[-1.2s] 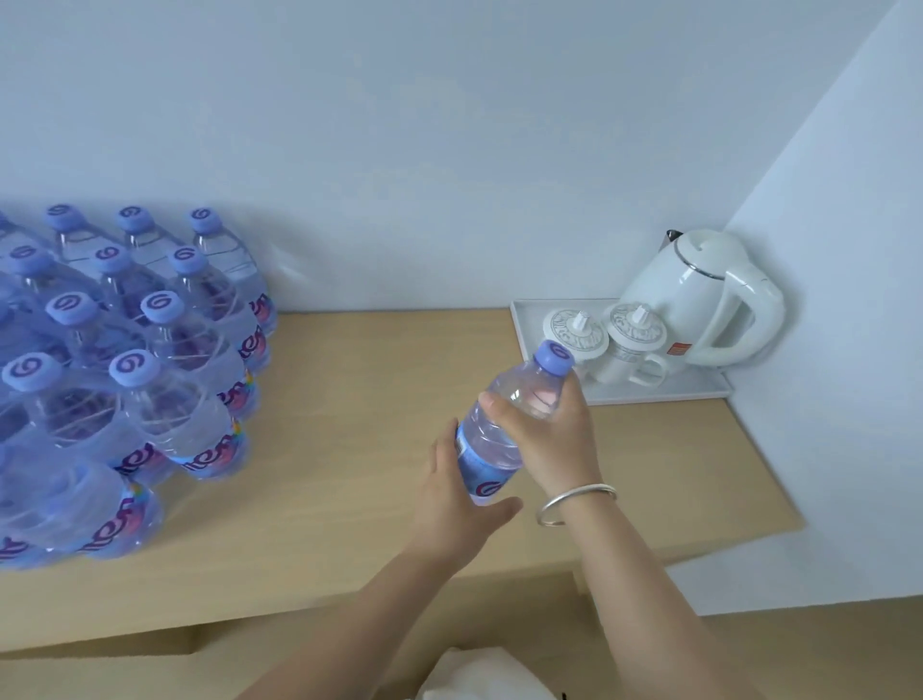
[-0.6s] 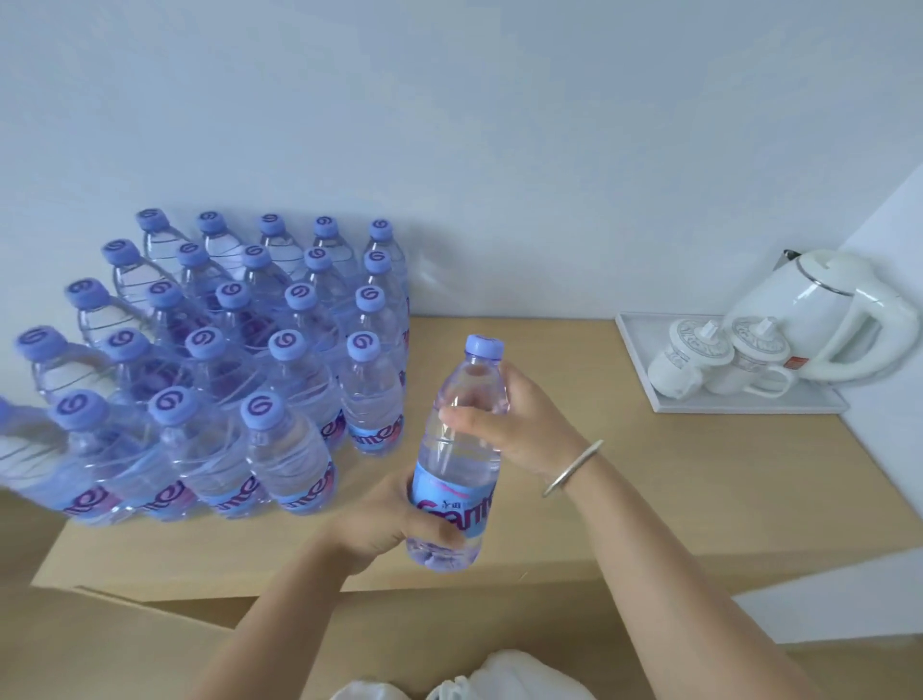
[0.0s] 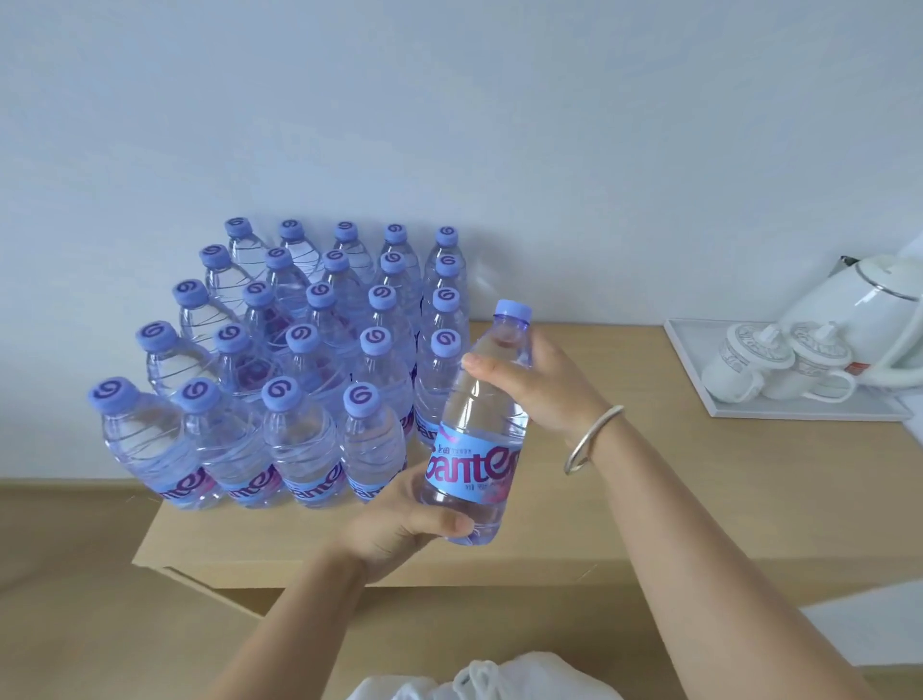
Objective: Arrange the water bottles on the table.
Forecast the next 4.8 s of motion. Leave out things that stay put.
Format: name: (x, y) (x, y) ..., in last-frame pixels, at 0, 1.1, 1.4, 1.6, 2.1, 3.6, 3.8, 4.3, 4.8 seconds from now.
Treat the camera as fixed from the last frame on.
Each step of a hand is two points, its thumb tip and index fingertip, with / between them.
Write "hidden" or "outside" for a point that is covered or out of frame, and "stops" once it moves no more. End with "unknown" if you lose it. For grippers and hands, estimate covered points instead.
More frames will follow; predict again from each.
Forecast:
clear water bottle with blue cap: (482, 426) (437, 442) (436, 444) (436, 441) (435, 442) (449, 446) stops
left hand: (472, 536)/(491, 491) (444, 515)/(444, 488) (441, 505)/(449, 491) (442, 500)/(442, 499) (426, 501)/(433, 495) (199, 482)/(200, 437) (201, 481)/(200, 436) (59, 352)/(122, 349) (102, 316)/(134, 319)
right hand: (462, 358)/(477, 356) (406, 449)/(437, 400) (407, 452)/(438, 400) (408, 450)/(439, 398) (406, 458)/(453, 387) (418, 479)/(461, 449) (416, 481)/(461, 450) (462, 449)/(498, 390) (481, 408)/(468, 371)

